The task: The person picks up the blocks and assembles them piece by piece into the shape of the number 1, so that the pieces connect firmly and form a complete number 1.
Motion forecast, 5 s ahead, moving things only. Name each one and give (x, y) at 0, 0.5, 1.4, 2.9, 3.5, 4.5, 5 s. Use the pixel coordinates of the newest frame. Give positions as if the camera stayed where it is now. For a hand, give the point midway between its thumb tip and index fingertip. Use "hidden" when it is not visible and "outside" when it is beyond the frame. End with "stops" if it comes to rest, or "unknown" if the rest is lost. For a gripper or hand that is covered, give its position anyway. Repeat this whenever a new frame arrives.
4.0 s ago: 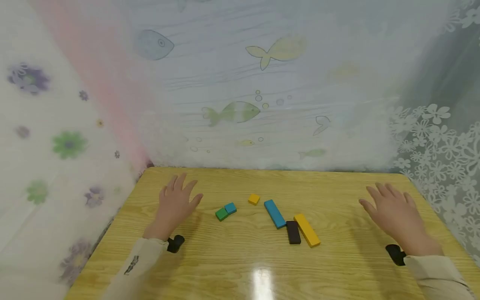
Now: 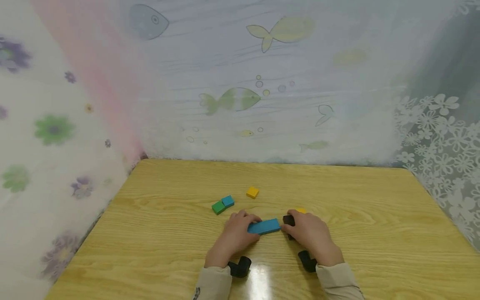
long blue block: (265, 227) (265, 240) (268, 250) (271, 256) stops
dark brown block: (289, 226) (291, 225) (289, 222) (275, 233) (272, 236) stops
left hand: (258, 228) (260, 240) (260, 249) (262, 253) (262, 252) (262, 255) (258, 255)
right hand: (282, 221) (283, 220) (284, 215) (267, 227) stops

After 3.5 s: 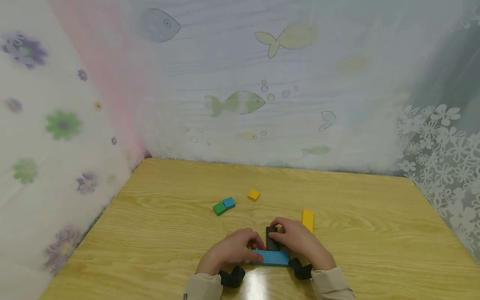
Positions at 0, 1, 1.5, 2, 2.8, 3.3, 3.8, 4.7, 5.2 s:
long yellow block: (307, 220) (307, 220) (307, 220) (307, 220) (306, 225) (304, 225) (302, 222) (295, 215) (292, 214)
right hand: (266, 231) (267, 233) (268, 231) (279, 219) (305, 208) (300, 216) (299, 212) (294, 206) (289, 207)

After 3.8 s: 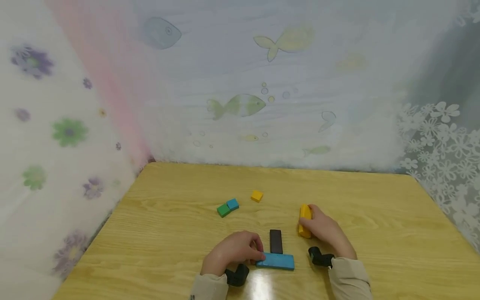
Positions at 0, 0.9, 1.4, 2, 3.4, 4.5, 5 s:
long yellow block: (305, 221) (299, 215) (296, 214) (290, 211) (278, 214) stops
right hand: (302, 212) (297, 206) (293, 207) (291, 205) (278, 207) (275, 209) (274, 209)

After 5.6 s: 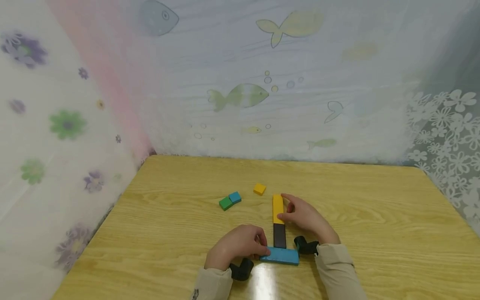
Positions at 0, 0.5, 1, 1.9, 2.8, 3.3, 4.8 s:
right hand: (277, 204) (277, 205) (276, 205) (275, 207) (276, 209) (277, 209) (280, 190)

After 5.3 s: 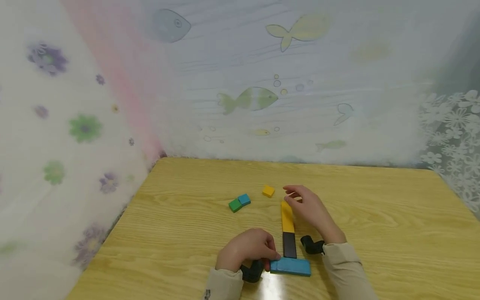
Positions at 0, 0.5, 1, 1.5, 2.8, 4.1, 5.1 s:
small yellow square block: (269, 191) (269, 191) (269, 191) (269, 192) (272, 190) (284, 191) (285, 196)
left hand: (274, 258) (274, 258) (274, 259) (274, 259) (275, 257) (276, 252) (280, 244)
right hand: (282, 192) (275, 186) (273, 186) (267, 188) (271, 190) (280, 189) (283, 194)

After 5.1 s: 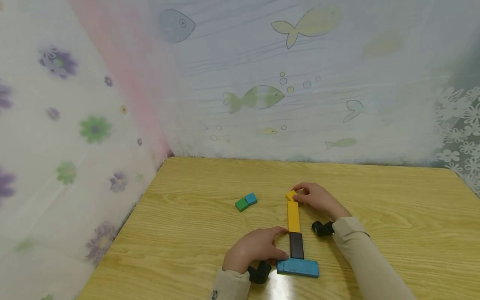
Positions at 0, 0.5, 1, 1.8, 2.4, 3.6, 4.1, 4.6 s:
left hand: (287, 245) (288, 245) (287, 246) (286, 246) (286, 246) (285, 248) (286, 247) (276, 237)

